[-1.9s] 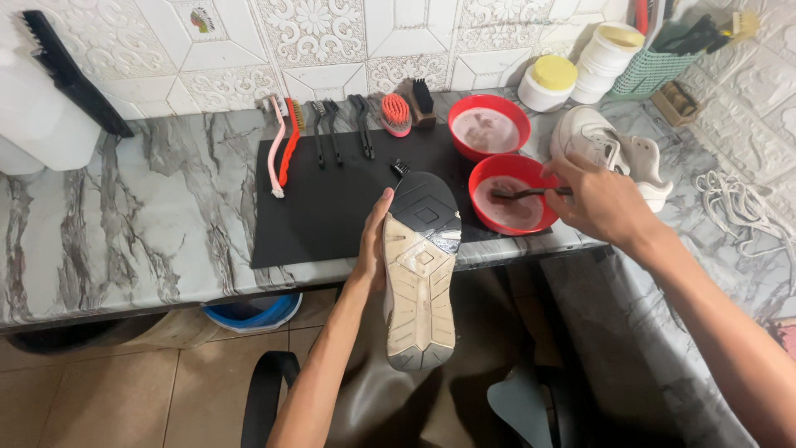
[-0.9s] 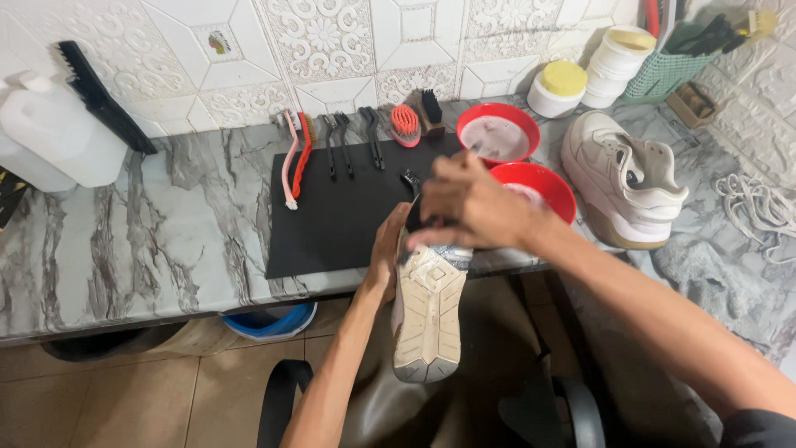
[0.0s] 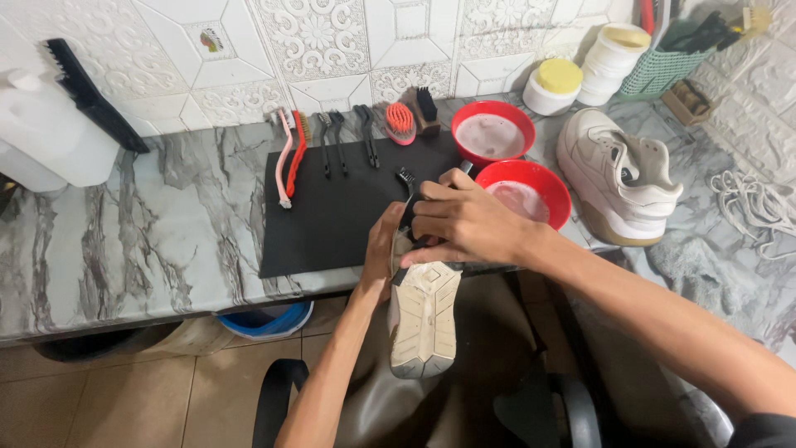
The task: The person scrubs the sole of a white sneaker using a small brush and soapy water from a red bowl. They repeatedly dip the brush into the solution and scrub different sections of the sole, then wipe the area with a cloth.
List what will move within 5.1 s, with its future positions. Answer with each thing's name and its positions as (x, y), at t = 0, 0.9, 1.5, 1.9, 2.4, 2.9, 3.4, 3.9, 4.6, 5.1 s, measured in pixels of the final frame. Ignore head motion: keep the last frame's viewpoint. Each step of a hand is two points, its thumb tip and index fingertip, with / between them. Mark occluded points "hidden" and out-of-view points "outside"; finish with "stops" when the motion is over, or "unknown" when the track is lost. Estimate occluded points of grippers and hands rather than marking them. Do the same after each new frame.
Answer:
small black scrubbing brush: (432, 221) (441, 178) (441, 207) (432, 227) (438, 242) (440, 246) (457, 222) (516, 136) (546, 171) (518, 213)
left hand: (403, 213)/(420, 227) (392, 211)/(412, 219) (392, 214)/(412, 217) (398, 214)/(417, 217) (400, 215)/(426, 222) (400, 216)/(420, 218) (391, 218)/(409, 216) (403, 210)/(420, 205) stops
right hand: (407, 270)/(429, 246) (403, 218)/(435, 198) (407, 254)/(428, 229) (407, 267)/(429, 245) (409, 284)/(432, 262) (411, 286)/(432, 263) (418, 251)/(449, 238) (538, 160)/(528, 136) (565, 175)/(557, 174) (546, 228)/(516, 204)

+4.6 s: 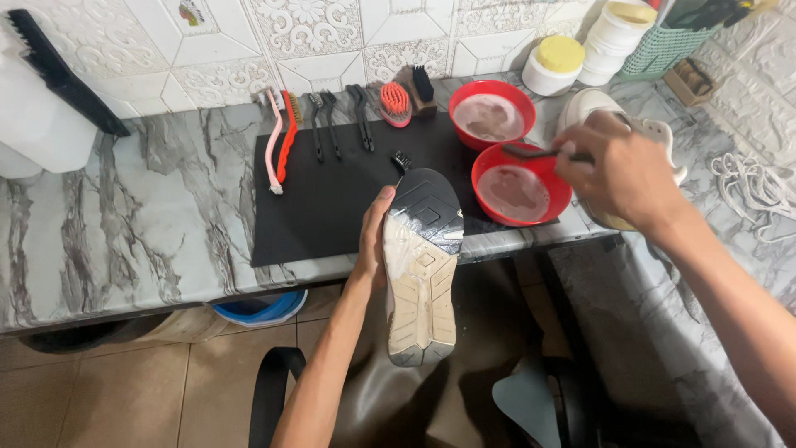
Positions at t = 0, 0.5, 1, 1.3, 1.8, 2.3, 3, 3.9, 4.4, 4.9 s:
small black scrubbing brush: (549, 153) (520, 198) (444, 234) (432, 242) (444, 237) (455, 236) (450, 235) (466, 239) (471, 233) (457, 234)
left hand: (390, 197)/(416, 197) (389, 199)/(412, 193) (396, 193)/(394, 187) (393, 195)/(393, 187) (389, 199)/(393, 188) (415, 194)/(415, 222) (413, 194)/(414, 216) (412, 192)/(420, 220) (414, 192)/(416, 217) (414, 194)/(414, 218)
right hand: (568, 158)/(559, 157) (549, 213)/(518, 189) (447, 252)/(440, 247) (436, 261)/(426, 257) (447, 253)/(437, 249) (456, 254)/(450, 250) (448, 255)/(439, 245) (473, 257)/(462, 248) (477, 250)/(465, 243) (457, 250)/(446, 242)

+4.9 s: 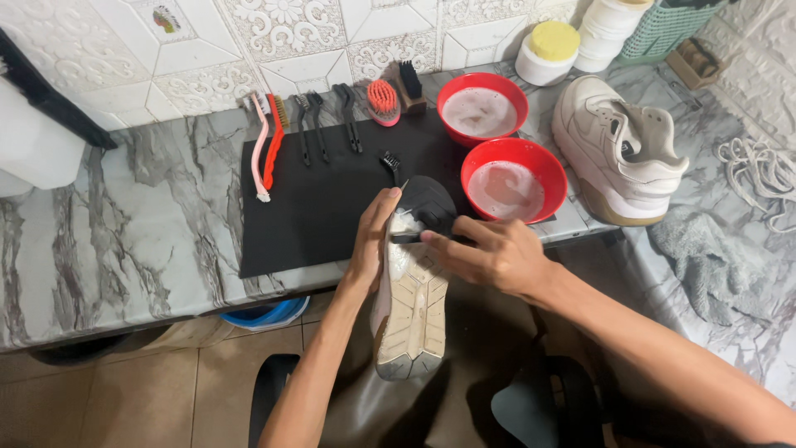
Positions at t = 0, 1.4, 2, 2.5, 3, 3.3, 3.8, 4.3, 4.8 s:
small black scrubbing brush: (444, 239) (447, 239) (469, 205) (508, 94) (521, 95) (538, 166) (493, 195) (456, 202) (436, 191)
left hand: (400, 197)/(401, 222) (379, 201)/(384, 197) (381, 207)/(381, 195) (383, 204)/(391, 192) (383, 200)/(389, 186) (374, 205)/(372, 229) (382, 204)/(389, 217) (394, 210)/(409, 212) (386, 210)/(390, 227)
right hand: (445, 256)/(433, 247) (424, 265)/(443, 267) (439, 231)/(443, 229) (525, 118)/(522, 89) (536, 109)/(530, 101) (556, 177)/(543, 150) (451, 228)/(463, 222) (425, 246)/(443, 224) (405, 240)/(424, 217)

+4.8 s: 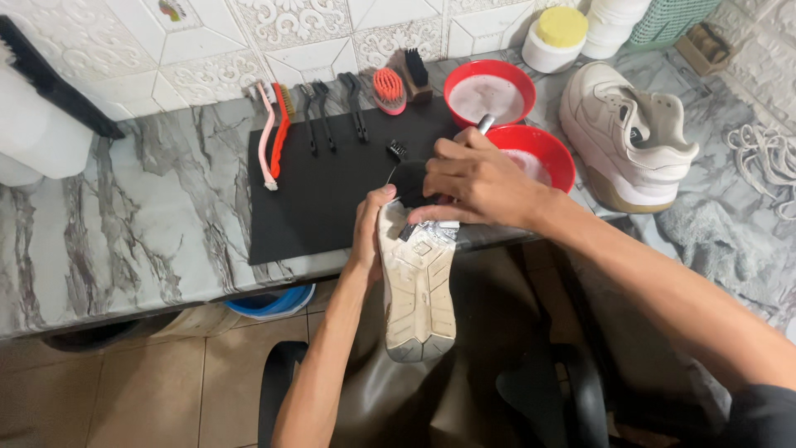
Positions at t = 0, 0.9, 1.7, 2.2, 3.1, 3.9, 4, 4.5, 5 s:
small black scrubbing brush: (444, 178) (442, 180) (425, 205) (418, 275) (417, 232) (423, 234) (427, 213) (433, 261) (465, 200)
left hand: (394, 199)/(398, 216) (394, 189)/(406, 199) (396, 180)/(403, 207) (401, 184)/(404, 210) (399, 185)/(399, 215) (397, 183)/(412, 187) (397, 187)/(413, 207) (393, 176)/(407, 189) (401, 180)/(414, 194)
right hand: (414, 227)/(433, 204) (408, 228)/(426, 206) (393, 246)/(422, 224) (386, 314)/(413, 287) (390, 275)/(417, 252) (393, 281)/(421, 257) (395, 257)/(420, 239) (403, 306)/(429, 285) (429, 236)/(453, 219)

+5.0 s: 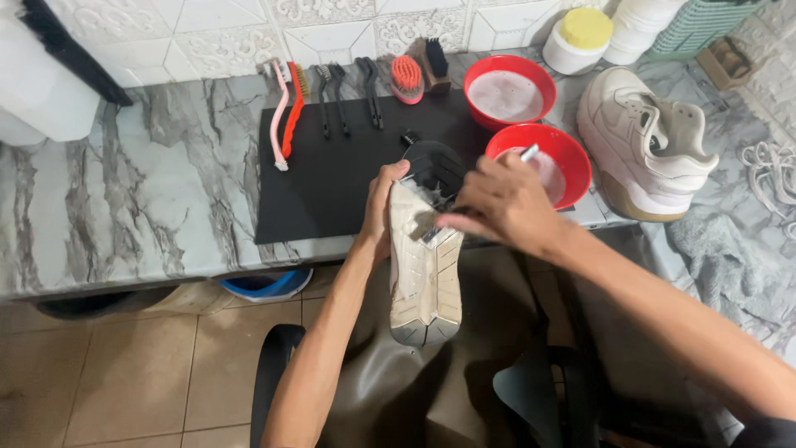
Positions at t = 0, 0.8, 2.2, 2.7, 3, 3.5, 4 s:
small black scrubbing brush: (476, 195) (523, 56) (558, 142) (458, 243) (456, 248) (487, 179) (457, 240)
left hand: (410, 172)/(421, 187) (392, 178)/(407, 179) (393, 178)/(406, 183) (397, 171)/(409, 195) (403, 174)/(415, 194) (408, 175)/(419, 186) (408, 182)/(422, 186)
right hand: (439, 229)/(462, 214) (545, 82)/(541, 55) (598, 156)/(566, 139) (447, 290)/(446, 283) (469, 301)/(444, 288) (462, 222)/(485, 213) (455, 286)/(440, 278)

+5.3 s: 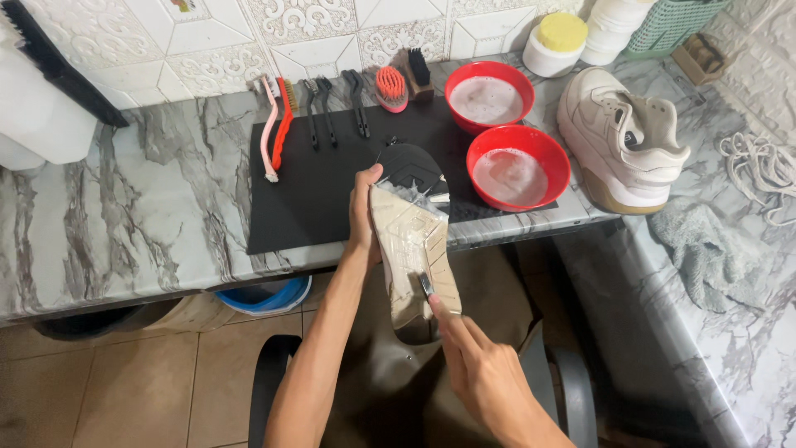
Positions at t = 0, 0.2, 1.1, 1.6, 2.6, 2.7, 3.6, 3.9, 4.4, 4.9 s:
small black scrubbing brush: (432, 296) (431, 260) (440, 308) (443, 299) (531, 138) (503, 159) (475, 182) (477, 191) (481, 181) (455, 226)
left hand: (378, 176)/(376, 207) (377, 178)/(374, 202) (376, 176)/(372, 208) (379, 174)/(372, 207) (384, 178)/(400, 182) (382, 178)/(399, 186) (390, 178)/(401, 191) (384, 180)/(394, 193) (391, 179)/(399, 187) (381, 182)/(392, 188)
right hand: (448, 340)/(436, 301) (445, 301)/(436, 267) (458, 355)/(446, 315) (468, 352)/(449, 308) (550, 143)/(545, 144) (522, 178)/(513, 177) (455, 222)/(452, 214) (452, 225)/(459, 220) (448, 213)/(462, 210) (432, 249)/(438, 242)

